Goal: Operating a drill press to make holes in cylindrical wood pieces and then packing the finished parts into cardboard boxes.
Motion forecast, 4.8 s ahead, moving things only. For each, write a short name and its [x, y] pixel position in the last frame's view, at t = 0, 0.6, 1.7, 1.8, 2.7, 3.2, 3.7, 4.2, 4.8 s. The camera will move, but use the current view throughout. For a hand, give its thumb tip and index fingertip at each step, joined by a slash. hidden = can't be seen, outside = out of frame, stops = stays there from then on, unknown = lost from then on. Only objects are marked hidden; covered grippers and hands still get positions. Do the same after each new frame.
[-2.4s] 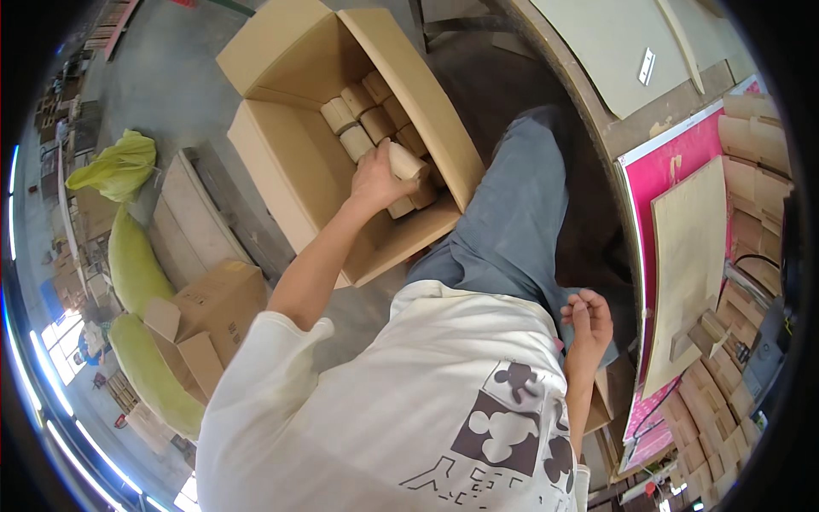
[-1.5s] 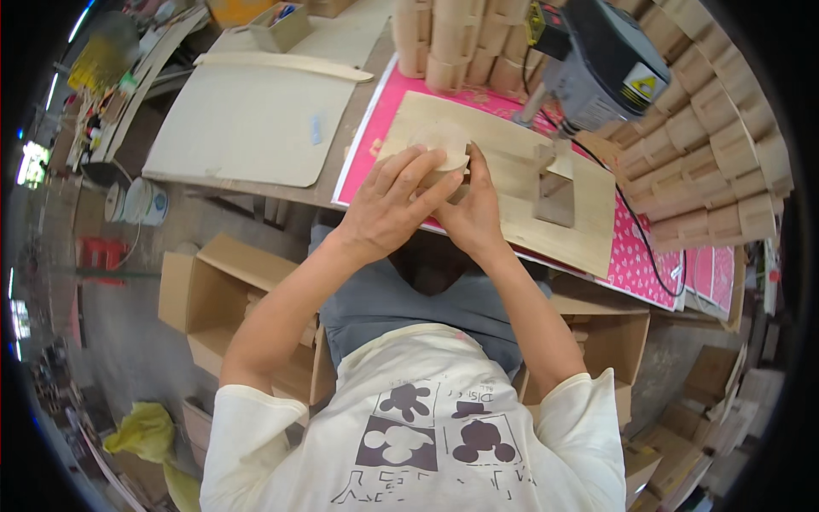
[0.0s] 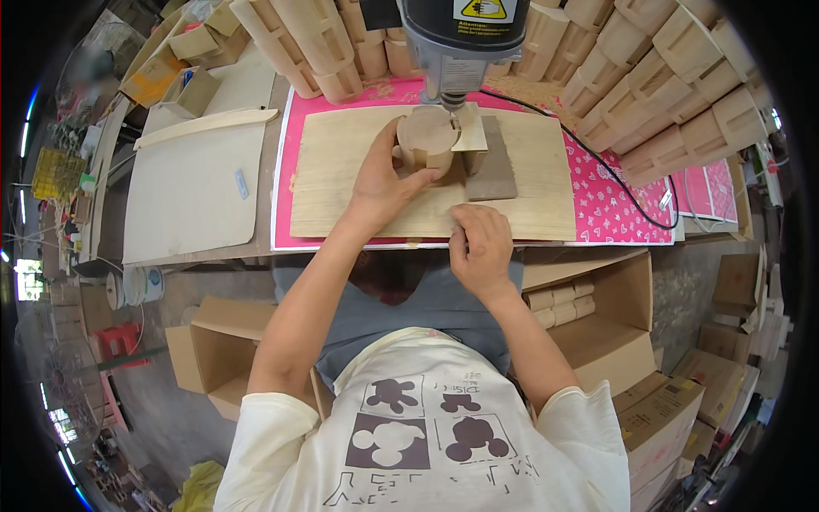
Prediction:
slotted wooden cylinder: [427, 138] [433, 135] [435, 136] [432, 135] [406, 149] [426, 137] [436, 135] stops
drill press feed lever with red knob: hidden hidden [573, 73] [575, 60] hidden hidden hidden outside [574, 26]
left hand: [435, 174]/[409, 121] [441, 173]/[414, 115] [439, 171]/[417, 117] [439, 171]/[417, 117] [414, 209]/[372, 163] [438, 172]/[401, 118] [451, 171]/[419, 118] stops
right hand: [460, 230]/[456, 210] [494, 185]/[494, 166] [571, 58]/[548, 48] [570, 48]/[548, 38] [521, 141]/[517, 137] [515, 153]/[515, 144] [534, 106]/[529, 108] outside [556, 9]/outside

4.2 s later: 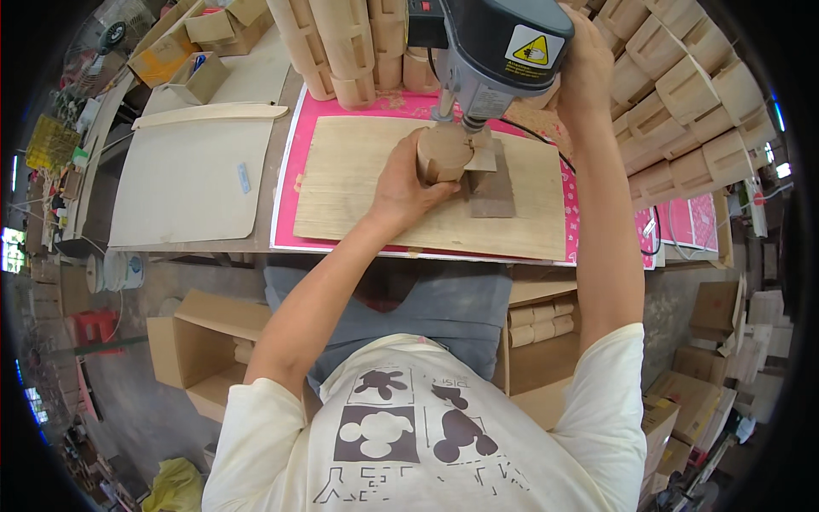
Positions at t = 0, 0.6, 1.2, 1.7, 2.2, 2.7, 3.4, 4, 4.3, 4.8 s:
slotted wooden cylinder: [444, 154] [441, 153] [411, 161] [424, 158] [438, 151] [441, 152] [445, 153] [442, 154] [442, 153] [382, 190]
drill press feed lever with red knob: [564, 32] [587, 71] hidden hidden hidden hidden [568, 30] [583, 117] [569, 31] [527, 27]
left hand: [455, 187]/[431, 134] [452, 186]/[428, 133] [423, 198]/[375, 151] [433, 198]/[406, 142] [443, 184]/[417, 128] [450, 186]/[427, 127] [452, 188]/[432, 130] [449, 186]/[431, 132] [448, 186]/[428, 129] [401, 224]/[372, 171]
right hand: [570, 15]/[549, 9] [575, 55]/[562, 42] [549, 117]/[540, 113] [513, 175]/[511, 167] [516, 173]/[512, 166] [533, 127]/[524, 124] [573, 13]/[550, 10] [575, 107]/[564, 93] [558, 15]/[542, 13] [483, 212]/[491, 188]

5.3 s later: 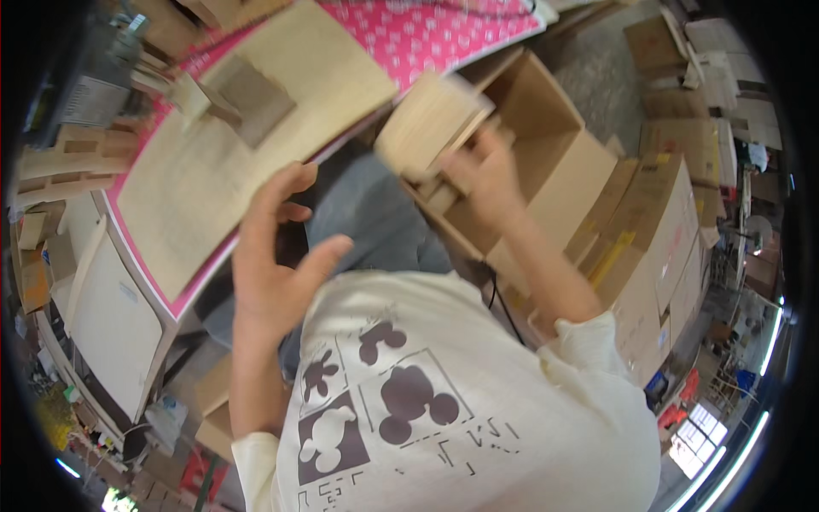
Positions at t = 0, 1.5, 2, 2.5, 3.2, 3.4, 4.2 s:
slotted wooden cylinder: hidden hidden hidden hidden [282, 345] [274, 357] [170, 313]
left hand: [338, 245]/[292, 171] [297, 391]/[287, 393] [324, 361]/[317, 364] [294, 333]/[285, 342] [283, 335]/[270, 346] [289, 356]/[269, 368] [198, 330]/[168, 347]
right hand: [437, 157]/[441, 121] [428, 200]/[430, 195] [457, 140]/[453, 139] [408, 159]/[409, 154] [353, 204]/[353, 200] [326, 221]/[325, 216] [205, 344]/[159, 285]

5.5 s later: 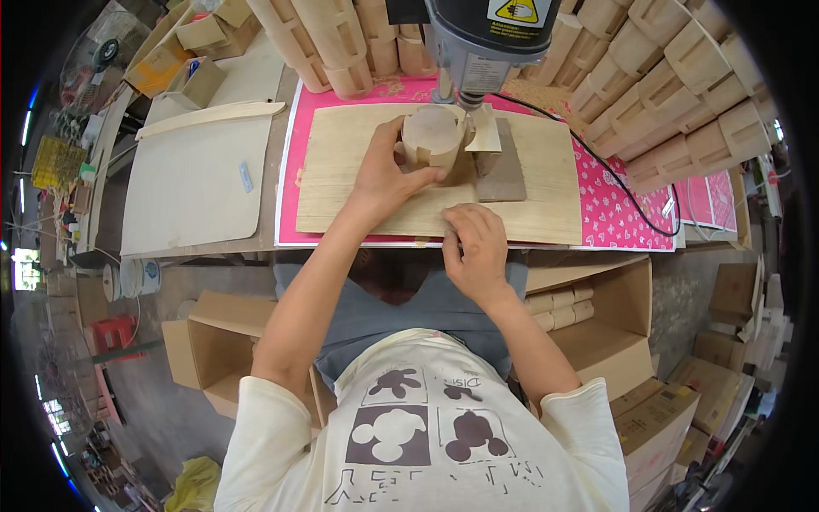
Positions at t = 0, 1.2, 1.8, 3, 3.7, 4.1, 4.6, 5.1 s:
drill press feed lever with red knob: hidden hidden [572, 15] hidden hidden hidden [562, 20] [590, 92]
left hand: [439, 176]/[406, 118] [454, 172]/[425, 114] [454, 171]/[430, 113] [430, 176]/[397, 134] [448, 174]/[413, 111] [455, 172]/[423, 110] [460, 171]/[431, 111] [458, 171]/[430, 113]
right hand: [452, 233]/[448, 216] [521, 161]/[515, 149] outside [565, 61]/[550, 56] [525, 149]/[523, 142] [524, 152]/[523, 145] outside [582, 82]/[563, 74]

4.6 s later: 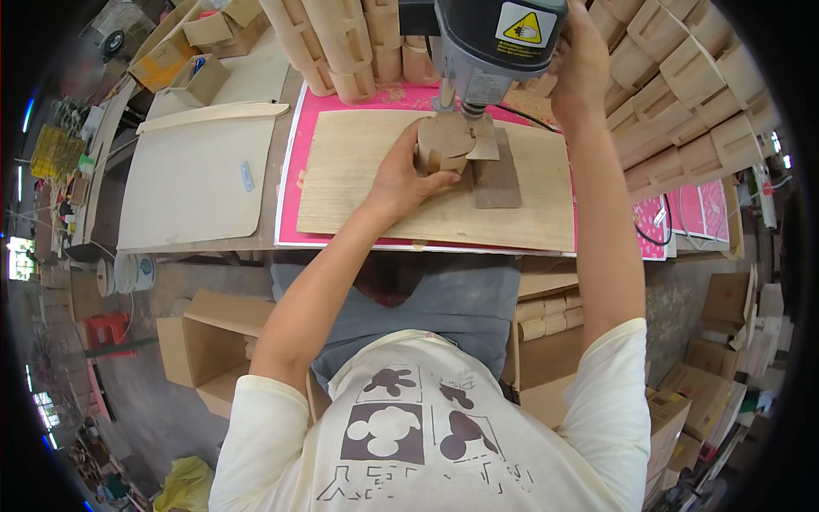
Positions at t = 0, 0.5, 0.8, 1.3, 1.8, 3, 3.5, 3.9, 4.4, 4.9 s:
slotted wooden cylinder: [445, 143] [445, 144] [442, 143] [436, 144] [415, 154] [445, 144] [446, 144] [446, 145] [448, 140] [420, 235]
drill press feed lever with red knob: [563, 36] [587, 107] [585, 53] hidden hidden hidden [572, 35] [585, 100] [570, 34] [512, 21]
left hand: [459, 178]/[433, 119] [457, 178]/[432, 121] [454, 178]/[429, 122] [450, 178]/[424, 124] [407, 203]/[370, 152] [451, 180]/[428, 122] [453, 179]/[434, 123] [452, 181]/[432, 126] [454, 175]/[435, 121] [420, 272]/[397, 207]
right hand: [565, 7]/[545, 10] [579, 97]/[562, 89] [580, 41]/[562, 23] [565, 62]/[554, 54] [522, 173]/[521, 163] [549, 112]/[540, 108] [588, 25]/[565, 25] [591, 95]/[579, 76] [568, 10]/[549, 12] [431, 279]/[452, 238]

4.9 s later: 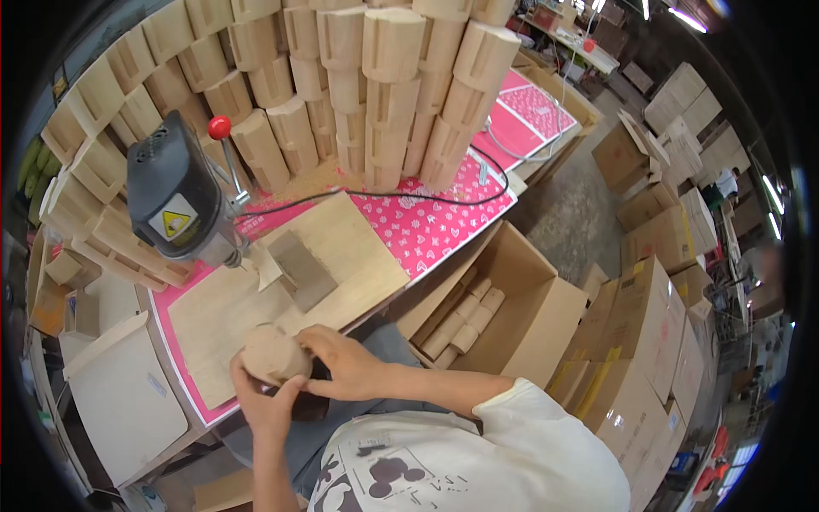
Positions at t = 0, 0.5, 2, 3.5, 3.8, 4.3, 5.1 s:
slotted wooden cylinder: [274, 357] [492, 277] hidden hidden hidden hidden hidden
slotted wooden cylinder: hidden hidden hidden [316, 451] [299, 454] outside [240, 338]
left hand: [297, 380]/[249, 346] [329, 378]/[307, 341] [310, 496]/[302, 496] [316, 445]/[305, 441] [302, 444]/[287, 439] outside [252, 361]/[210, 330]
right hand: [303, 383]/[295, 343] [498, 285]/[490, 284] [417, 358]/[418, 350] [444, 334]/[452, 330] [455, 320]/[463, 324] [309, 444]/[311, 435] [257, 356]/[247, 314]

